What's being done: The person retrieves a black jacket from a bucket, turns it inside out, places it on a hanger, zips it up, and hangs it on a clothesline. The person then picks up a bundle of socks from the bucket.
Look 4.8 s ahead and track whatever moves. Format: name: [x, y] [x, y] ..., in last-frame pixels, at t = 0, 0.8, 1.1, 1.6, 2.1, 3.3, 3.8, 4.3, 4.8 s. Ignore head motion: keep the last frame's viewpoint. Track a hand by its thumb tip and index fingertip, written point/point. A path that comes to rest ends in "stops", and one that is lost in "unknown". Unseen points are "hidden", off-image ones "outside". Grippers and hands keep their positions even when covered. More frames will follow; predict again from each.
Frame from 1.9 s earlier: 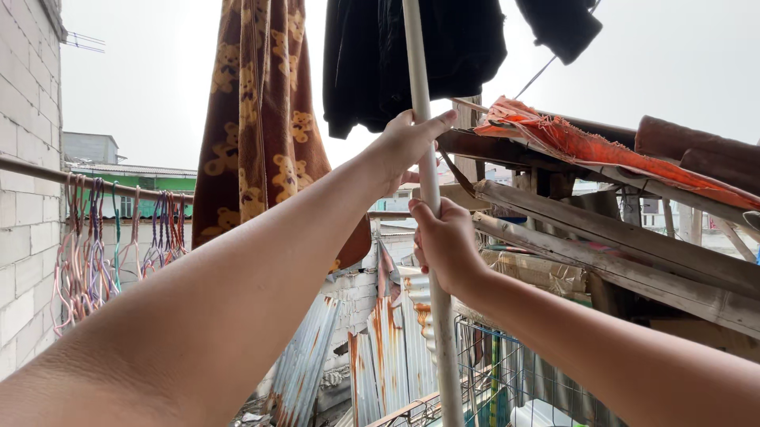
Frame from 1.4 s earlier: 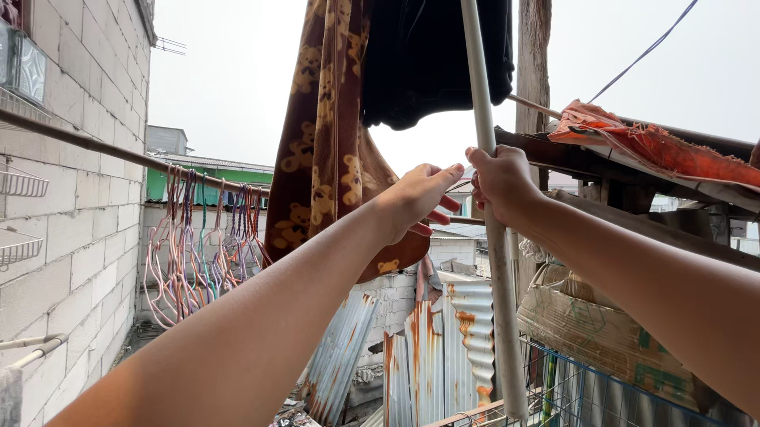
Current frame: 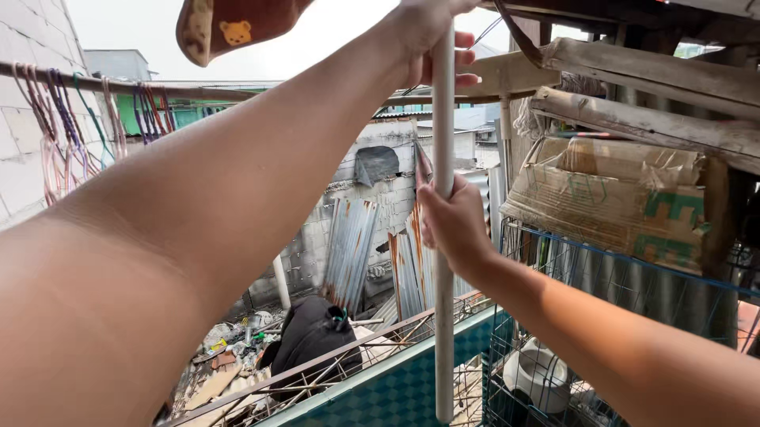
long white pole: [443, 190] [408, 220] [450, 227] [627, 408] hidden hidden hidden hidden hidden
left hand: outside/[455, 17] [425, 224]/[422, 222] [468, 252]/[458, 258] [639, 308]/[588, 280] unknown
right hand: [419, 190]/[422, 195] [397, 307]/[399, 307] [442, 339]/[444, 338] outside outside unknown

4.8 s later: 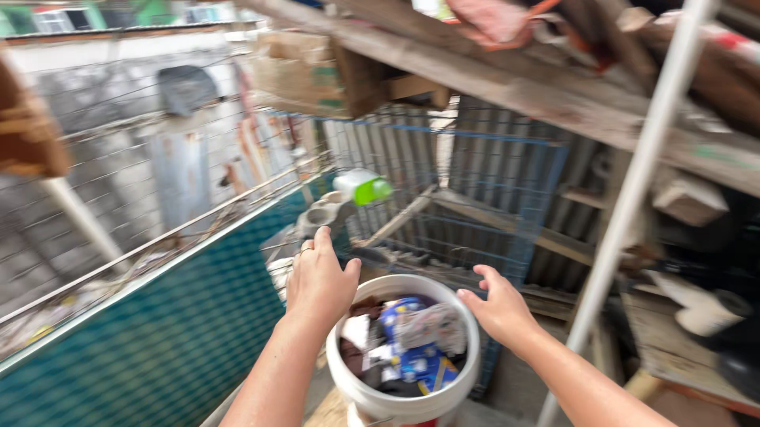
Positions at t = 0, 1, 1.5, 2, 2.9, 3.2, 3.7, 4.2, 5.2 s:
black jacket: [398, 384] [398, 384] [398, 384] [398, 384] [398, 384] [398, 384] [419, 361] [446, 335] [501, 207]
blue patterned and grey clothes bundle: [422, 340] [422, 340] [423, 350] [423, 276] [329, 307] [301, 311] [308, 314] [351, 310] [373, 335]
left hand: [356, 263]/[321, 227] [286, 308]/[260, 286] [296, 317]/[273, 295] [321, 311]/[305, 295] [320, 281]/[284, 274] [280, 283]/[245, 280] [290, 286]/[255, 286] [339, 282]/[300, 290] [495, 326]/[477, 307]
right hand: [461, 293]/[477, 267] [428, 342]/[437, 301] [413, 348]/[404, 316] [439, 249]/[439, 237] [428, 307]/[425, 307] outside/[422, 366] [427, 345]/[412, 333] [468, 295]/[442, 291] [539, 136]/[518, 134]

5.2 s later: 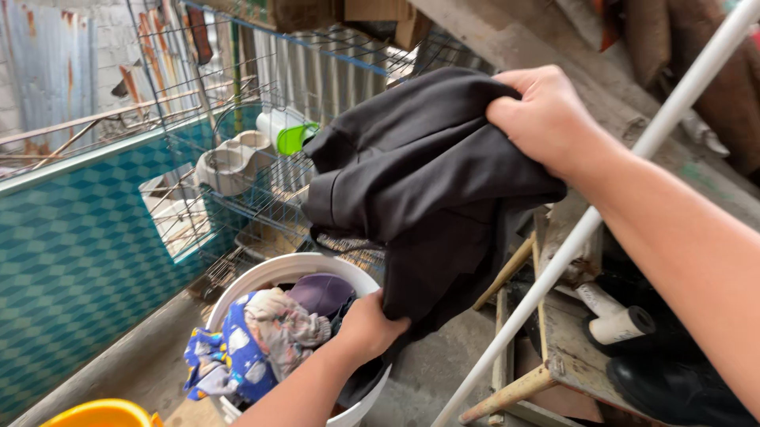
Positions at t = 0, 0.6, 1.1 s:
black jacket: [433, 196] [458, 164] [544, 136]
left hand: [411, 323]/[396, 297] [399, 241]/[398, 255] [474, 167]/[499, 171]
right hand: [492, 109]/[467, 102] [553, 52]/[529, 45] outside/[686, 0]

